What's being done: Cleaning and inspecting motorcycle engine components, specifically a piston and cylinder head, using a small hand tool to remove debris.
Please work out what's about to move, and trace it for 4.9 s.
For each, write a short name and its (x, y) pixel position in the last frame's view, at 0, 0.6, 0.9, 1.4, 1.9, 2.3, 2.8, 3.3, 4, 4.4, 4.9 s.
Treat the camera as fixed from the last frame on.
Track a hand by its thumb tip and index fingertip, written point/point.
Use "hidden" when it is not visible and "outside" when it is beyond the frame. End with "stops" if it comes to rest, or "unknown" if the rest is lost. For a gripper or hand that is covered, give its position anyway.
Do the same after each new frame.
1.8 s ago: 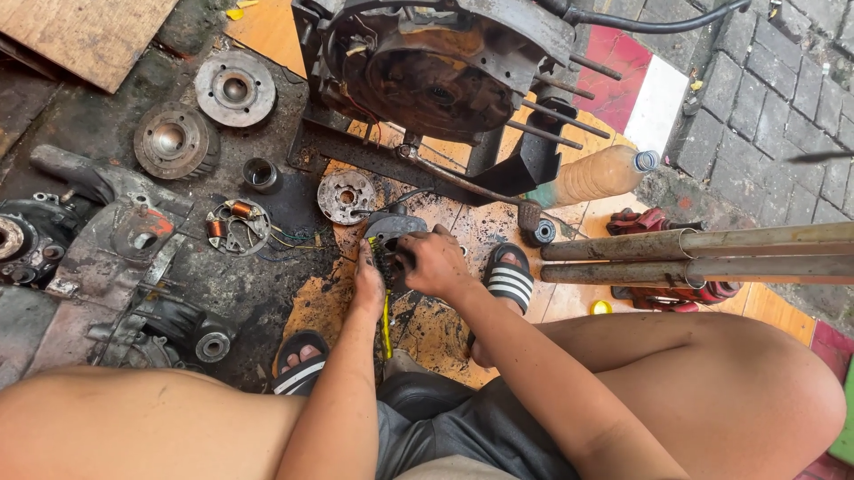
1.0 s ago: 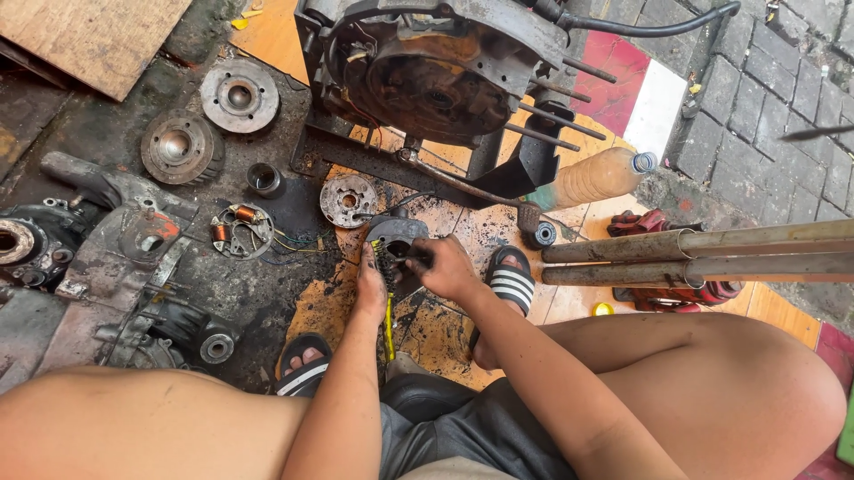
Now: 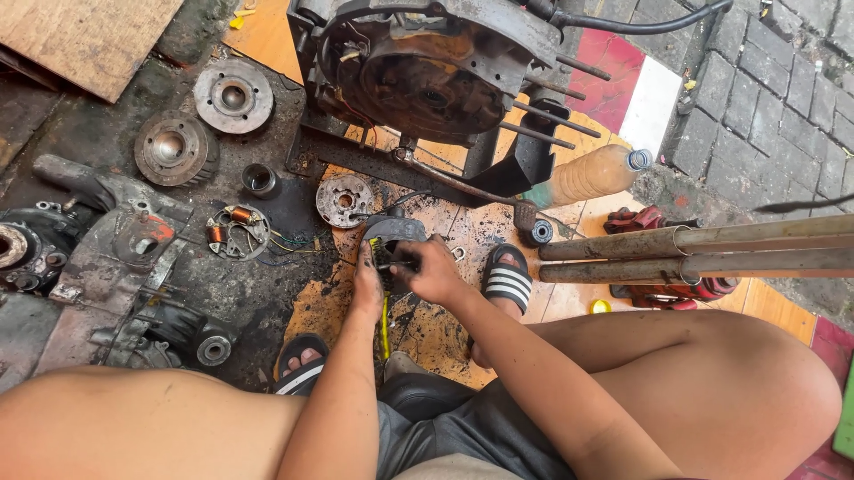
yellow wire brush: (383, 301) (384, 299) (384, 301) (384, 301) (384, 301) (386, 301) (391, 306) (395, 311) (398, 312) (399, 285) (396, 308)
small thin metal scraper: (394, 265) (395, 266) (399, 267) (401, 264) (401, 262) (399, 265) hidden hidden (420, 261) stops
left hand: (370, 245)/(374, 244) (358, 238)/(387, 261) (358, 240)/(385, 259) (353, 247)/(378, 258) (359, 252)/(372, 250) (363, 241)/(392, 256) (392, 248)/(394, 252) (388, 250)/(387, 262) (389, 245)/(389, 254) (398, 249)/(397, 253) (386, 249)/(399, 259)
right hand: (394, 270)/(396, 265) (400, 276)/(401, 274) (397, 273)/(401, 269) (405, 270)/(408, 268) (400, 271)/(402, 267) (400, 272)/(399, 270) (420, 264)/(421, 258) (419, 273)/(417, 266) stops

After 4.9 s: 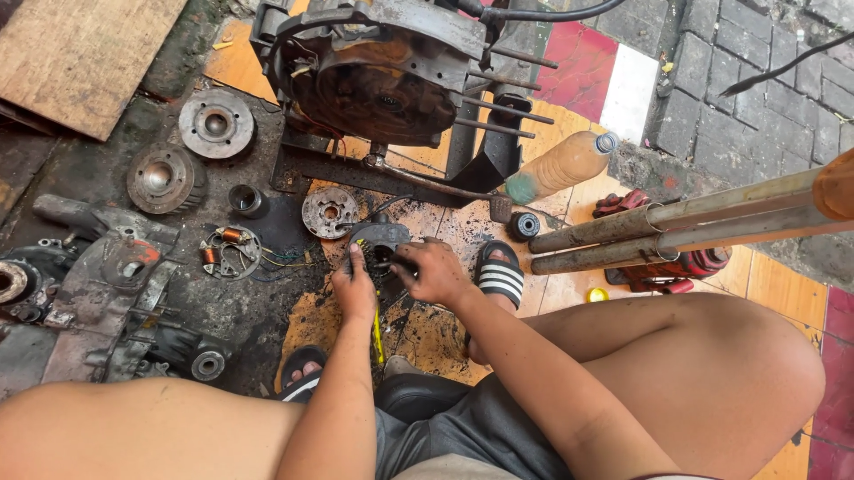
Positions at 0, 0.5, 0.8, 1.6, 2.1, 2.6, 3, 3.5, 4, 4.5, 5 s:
gray metal engine cylinder block: (380, 252) (380, 250) (380, 251) (381, 251) (379, 251) (379, 251) (379, 249) (379, 261) (383, 274) (388, 291) (373, 273)
yellow wire brush: (375, 307) (377, 307) (378, 305) (376, 304) (376, 302) (376, 304) (375, 307) (378, 312) (377, 320) (380, 251) (361, 250)
small thin metal scraper: (390, 263) (389, 263) (388, 264) (387, 262) (384, 256) (396, 260) (405, 264) (415, 268) (410, 307) hidden hidden
left hand: (360, 250)/(376, 260) (360, 255)/(375, 267) (363, 259)/(375, 268) (361, 258)/(375, 264) (352, 252)/(370, 256) (353, 252)/(371, 254) (359, 257)/(377, 265) (349, 252)/(368, 261) (357, 265)/(348, 274) (337, 278)/(339, 275) (344, 291)/(324, 301)
right hand: (395, 269)/(399, 267) (391, 264)/(391, 255) (391, 271)/(388, 264) (392, 271)/(390, 268) (388, 265)/(389, 259) (386, 269)/(389, 263) (387, 277)/(388, 272) (420, 270)/(422, 270) (415, 320)/(414, 305) (406, 276)/(405, 261) (379, 274)/(383, 255)

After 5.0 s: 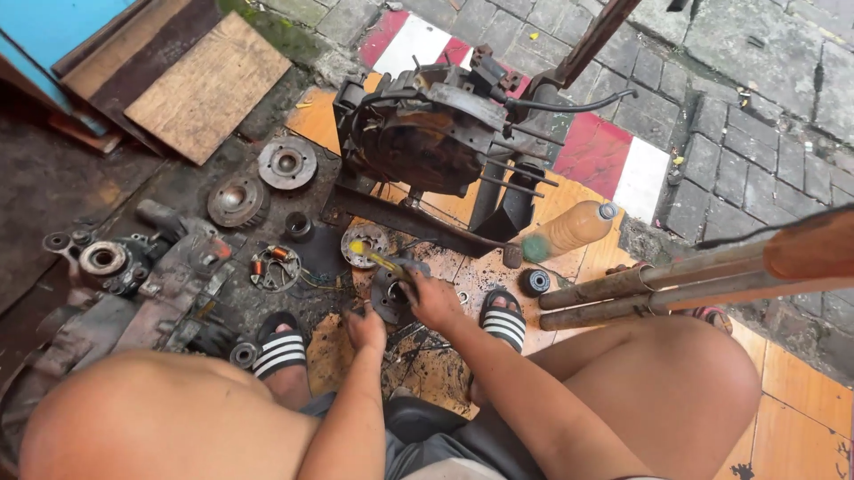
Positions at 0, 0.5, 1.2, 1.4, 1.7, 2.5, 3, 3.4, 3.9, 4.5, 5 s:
gray metal engine cylinder block: (394, 292) (383, 274) (383, 276) (381, 278) (394, 278) (391, 274) (399, 273) stops
yellow wire brush: (388, 265) (375, 240) (377, 251) (372, 249) (392, 254) (396, 251) (398, 251) (402, 254) (395, 250) (393, 243) (400, 242)
left hand: (367, 302)/(347, 310) (388, 268)/(360, 278) (387, 284)/(366, 276) (396, 285)/(373, 276) (399, 286)/(373, 279) (400, 281)/(380, 269) (406, 286)/(381, 269) stops
right hand: (400, 287)/(406, 274) (387, 281)/(389, 252) (392, 270)/(404, 272) (393, 269)/(399, 272) (414, 271)/(420, 273) (411, 268)/(415, 274) (419, 264)/(424, 268) (423, 271)/(428, 274) (417, 270)/(420, 267) (415, 261)/(412, 255) (420, 263)/(421, 258)

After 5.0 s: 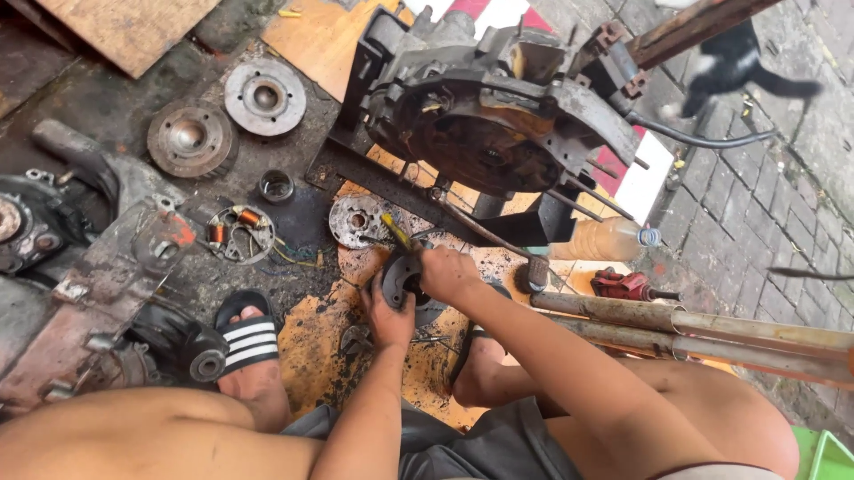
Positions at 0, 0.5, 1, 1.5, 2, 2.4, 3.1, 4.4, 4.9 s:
yellow wire brush: (407, 243) (402, 252) (409, 269) (425, 272) (426, 272) (423, 270) (405, 254) (413, 268) (410, 260)
right hand: (430, 273)/(429, 265) (426, 287)/(427, 284) (428, 306)/(431, 301) (448, 305)/(452, 309) (451, 299)/(453, 296) (444, 297)/(446, 301) (428, 282)/(431, 280) (437, 302)/(437, 305) (435, 292)/(436, 297)

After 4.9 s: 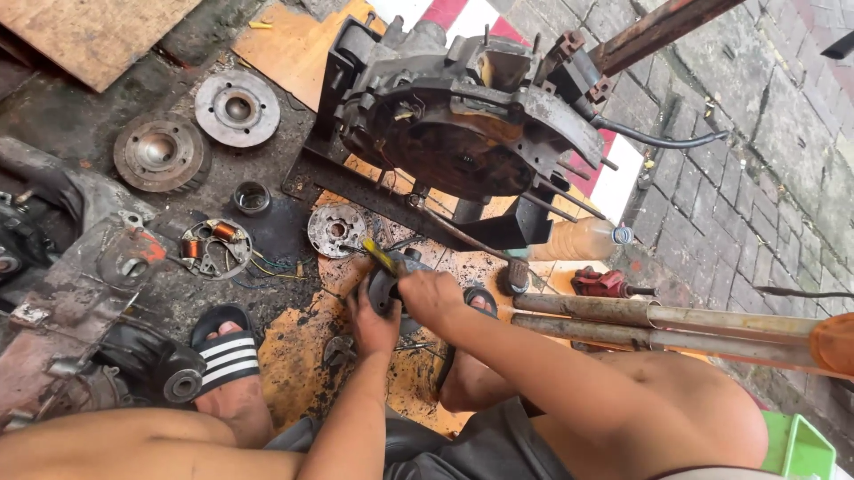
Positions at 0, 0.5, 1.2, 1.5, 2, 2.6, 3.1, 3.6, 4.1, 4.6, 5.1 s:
yellow wire brush: (390, 265) (436, 283) (447, 302) (436, 305) (429, 274) (402, 259) (389, 256) (384, 247) (379, 259) (374, 251) (382, 253)
right hand: (416, 296)/(417, 301) (458, 284)/(446, 285) (483, 309)/(460, 311) (469, 311)/(447, 313) (458, 293)/(447, 282) (431, 285)/(409, 272) (412, 280)/(400, 270) (405, 271)/(391, 252) (399, 295)/(392, 283) (397, 282)/(384, 259) (395, 291)/(393, 267)

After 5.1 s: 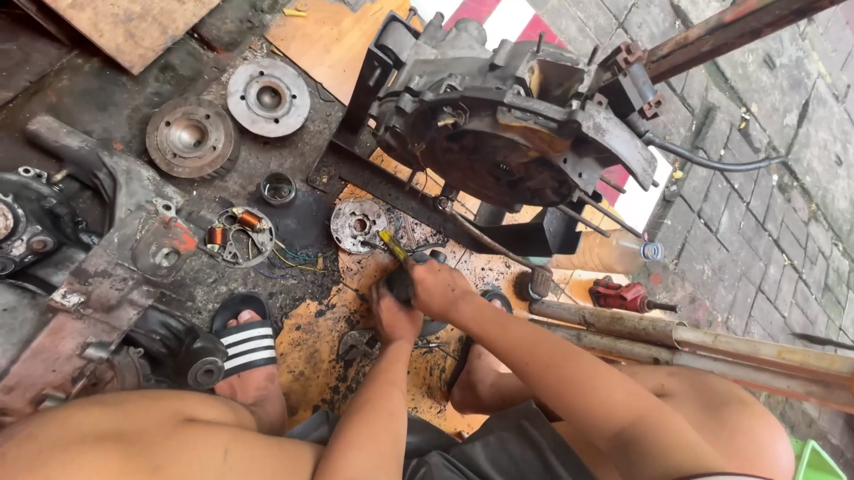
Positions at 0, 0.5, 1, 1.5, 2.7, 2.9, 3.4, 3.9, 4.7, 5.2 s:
yellow wire brush: (403, 257) (399, 257) (404, 262) (405, 261) (438, 268) (424, 260) (410, 266) (407, 261) (418, 282) (421, 282)
right hand: (414, 297)/(413, 271) (407, 295)/(411, 287) (412, 292)/(415, 292) (420, 293)/(418, 273) (452, 294)/(452, 295) (438, 289)/(442, 286) (428, 295)/(423, 291) (417, 284)/(417, 292) (430, 308)/(430, 310) (431, 304)/(433, 313)

